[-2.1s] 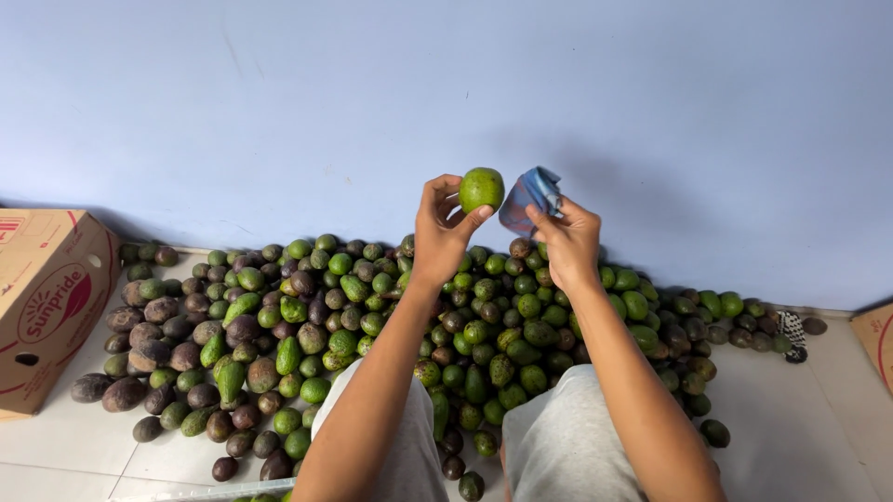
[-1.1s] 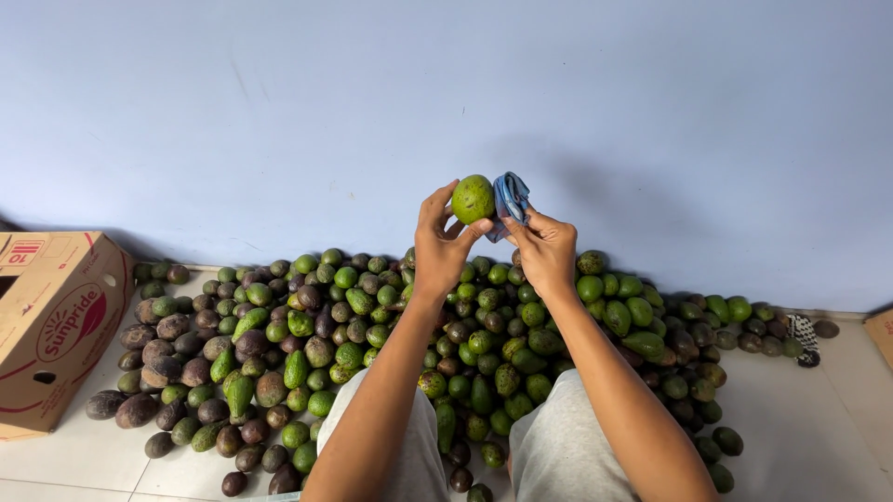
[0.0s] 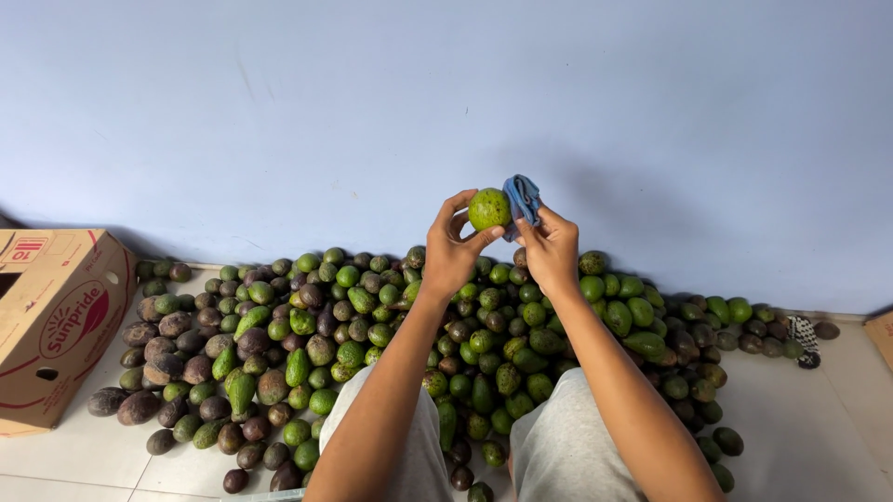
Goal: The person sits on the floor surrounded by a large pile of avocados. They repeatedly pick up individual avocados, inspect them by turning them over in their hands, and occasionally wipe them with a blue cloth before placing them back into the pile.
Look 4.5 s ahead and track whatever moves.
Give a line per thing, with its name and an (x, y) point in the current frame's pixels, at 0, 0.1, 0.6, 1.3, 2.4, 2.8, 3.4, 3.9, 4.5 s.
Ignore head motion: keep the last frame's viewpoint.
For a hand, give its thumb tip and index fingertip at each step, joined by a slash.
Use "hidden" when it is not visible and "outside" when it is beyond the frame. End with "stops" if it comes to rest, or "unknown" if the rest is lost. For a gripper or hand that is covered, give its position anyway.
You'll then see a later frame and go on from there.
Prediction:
light green speckled avocado: (488, 209) (489, 205) (485, 203) (470, 209) (482, 207) (481, 208) (476, 201) (469, 198) (474, 204)
blue cloth: (522, 201) (523, 201) (520, 200) (505, 208) (517, 204) (516, 199) (511, 204) stops
left hand: (504, 227)/(477, 191) (495, 222)/(469, 187) (495, 222)/(465, 187) (499, 232)/(465, 188) (490, 219)/(462, 192) (502, 230)/(463, 188) (486, 214)/(461, 190) (488, 218)/(453, 188) (492, 223)/(461, 188)
right hand: (519, 219)/(517, 204) (516, 217)/(515, 205) (514, 216)/(511, 217) (505, 221)/(499, 210) (512, 219)/(510, 204) (513, 221)/(510, 207) (507, 217)/(501, 213) stops

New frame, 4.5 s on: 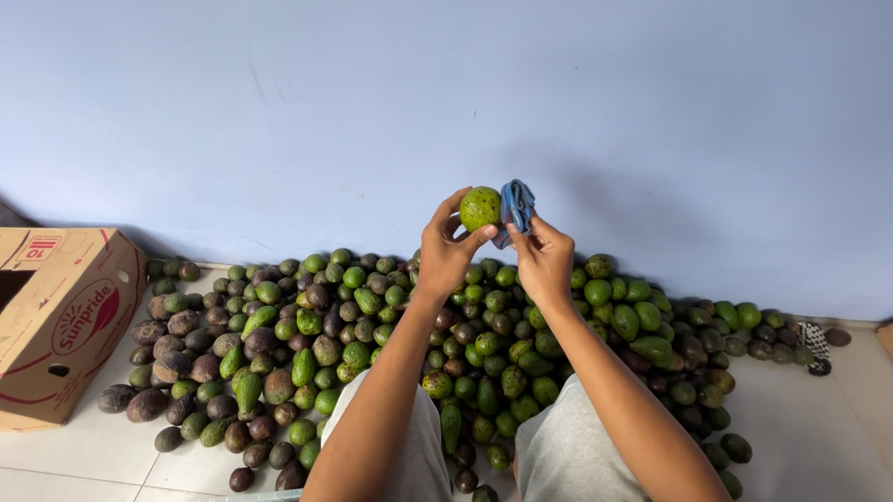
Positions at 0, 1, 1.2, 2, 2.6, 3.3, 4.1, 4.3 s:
light green speckled avocado: (480, 208) (483, 209) (475, 204) (482, 219) (431, 196) (436, 198) (479, 219) (487, 224)
blue cloth: (516, 208) (519, 204) (510, 211) (497, 194) (472, 244) (546, 324) (554, 327) (554, 327)
left hand: (498, 227)/(467, 191) (498, 231)/(465, 192) (494, 226)/(460, 191) (491, 234)/(472, 203) (429, 199)/(427, 182) (437, 210)/(422, 182) (457, 213)/(464, 199) (486, 236)/(475, 202)
right hand: (512, 219)/(508, 212) (517, 223)/(517, 206) (510, 224)/(509, 202) (503, 208)/(488, 191) (498, 235)/(457, 237) (556, 332)/(553, 323) (498, 233)/(487, 194) (504, 244)/(501, 199)

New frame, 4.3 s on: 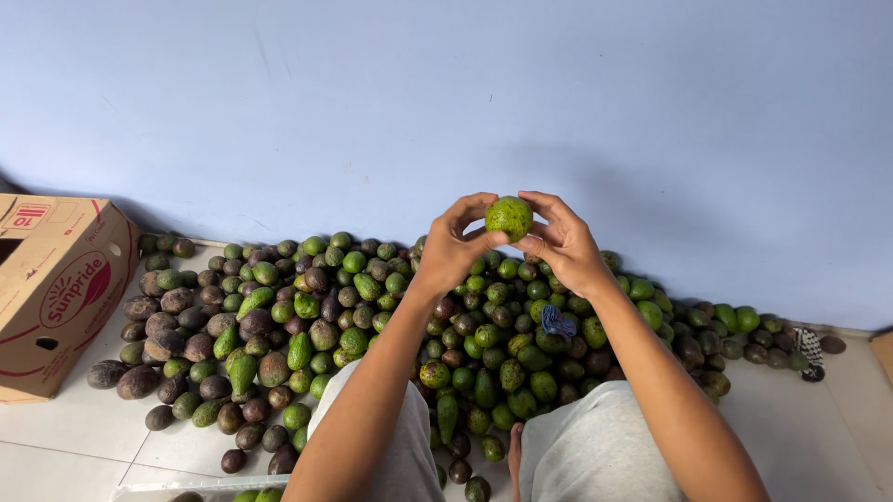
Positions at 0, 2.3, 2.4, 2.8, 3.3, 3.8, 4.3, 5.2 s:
small dark green avocado: (433, 280) (433, 280) (433, 280) (433, 280) (433, 280) hidden hidden (453, 244)
right hand: (524, 240)/(524, 193) (579, 241)/(560, 235) (579, 242)/(562, 238) (582, 238)/(562, 235) (544, 233)/(539, 236) (487, 229)/(492, 237) (414, 269)/(408, 250) (441, 218)/(440, 236)

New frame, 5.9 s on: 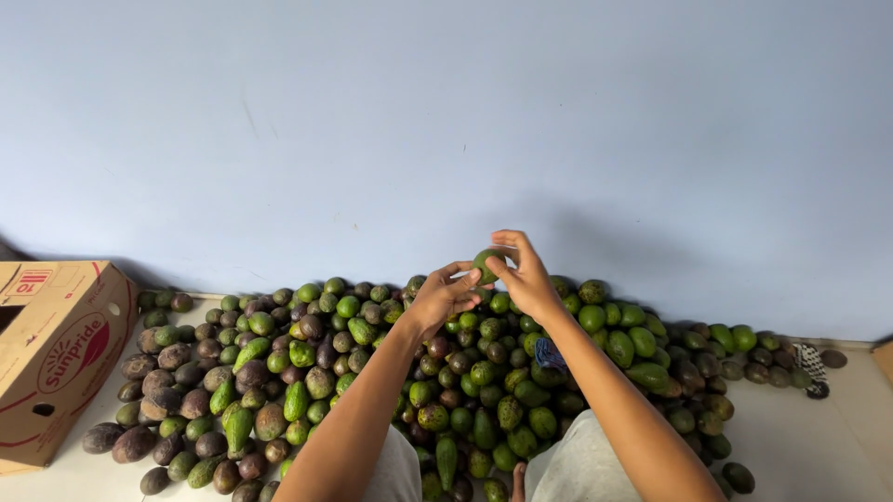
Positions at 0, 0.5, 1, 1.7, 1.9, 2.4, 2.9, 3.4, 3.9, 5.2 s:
small dark green avocado: (488, 265) (500, 238) (489, 243) (481, 247) (481, 248) (481, 246) (483, 250) (483, 250) (485, 249) (490, 246)
left hand: (481, 263)/(483, 264) (504, 252)/(490, 224) (499, 264)/(487, 222) (485, 263)/(465, 227) (487, 263)/(471, 232) (491, 266)/(474, 230) (492, 266)/(475, 230) (487, 263)/(471, 230) (487, 258)/(471, 235) (497, 261)/(479, 231)
right hand: (489, 253)/(491, 237) (511, 251)/(511, 215) (498, 263)/(500, 226) (493, 262)/(489, 228) (491, 261)/(490, 225) (488, 263)/(488, 225) (494, 262)/(490, 225) (494, 267)/(489, 227) (495, 265)/(491, 225) (503, 262)/(500, 226)

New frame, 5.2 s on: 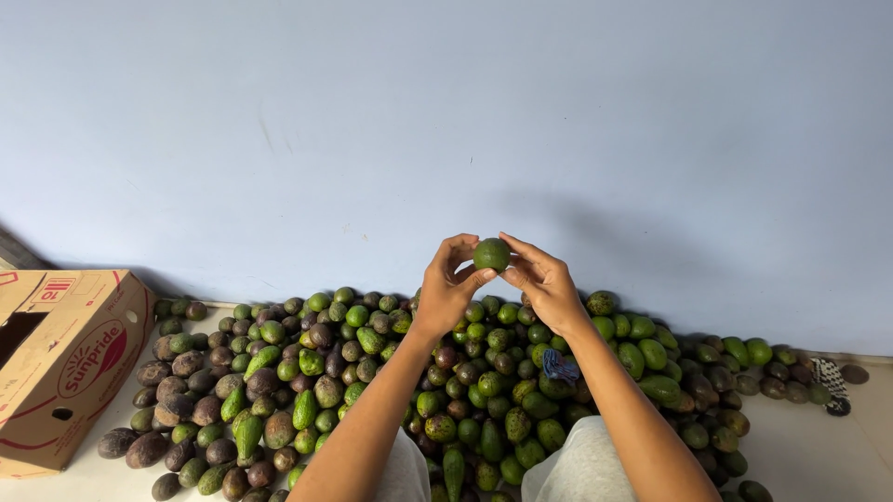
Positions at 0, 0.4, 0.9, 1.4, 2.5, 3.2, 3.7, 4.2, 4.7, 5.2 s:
left hand: (498, 269)/(481, 241) (496, 269)/(480, 237) (493, 266)/(481, 240) (496, 267)/(486, 237) (479, 253)/(475, 242) (486, 260)/(478, 245) (479, 262)/(476, 233) (489, 262)/(480, 240) (480, 255)/(473, 237) (492, 264)/(480, 233)

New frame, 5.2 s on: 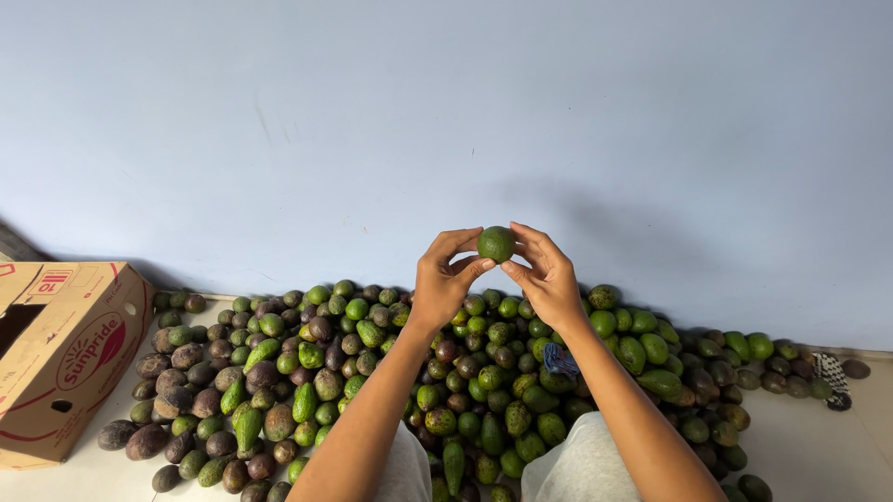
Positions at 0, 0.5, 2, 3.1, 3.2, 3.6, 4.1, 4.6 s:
blue cloth: (560, 360) (560, 360) (560, 360) (560, 360) (560, 360) (560, 360) (553, 353) (563, 304)
small dark green avocado: (495, 244) (500, 247) (503, 243) (499, 247) (498, 245) (482, 243) (460, 231) (476, 238)
left hand: (494, 258)/(482, 226) (493, 263)/(488, 230) (487, 249)/(484, 237) (503, 266)/(486, 227) (497, 263)/(477, 224) (498, 259)/(474, 225) (466, 235)/(449, 225) (482, 242)/(461, 224)
right hand: (506, 266)/(512, 228) (505, 268)/(510, 234) (522, 251)/(521, 234) (511, 263)/(510, 254) (516, 257)/(509, 254) (515, 265)/(502, 259) (556, 371)/(543, 363) (564, 309)/(574, 297)

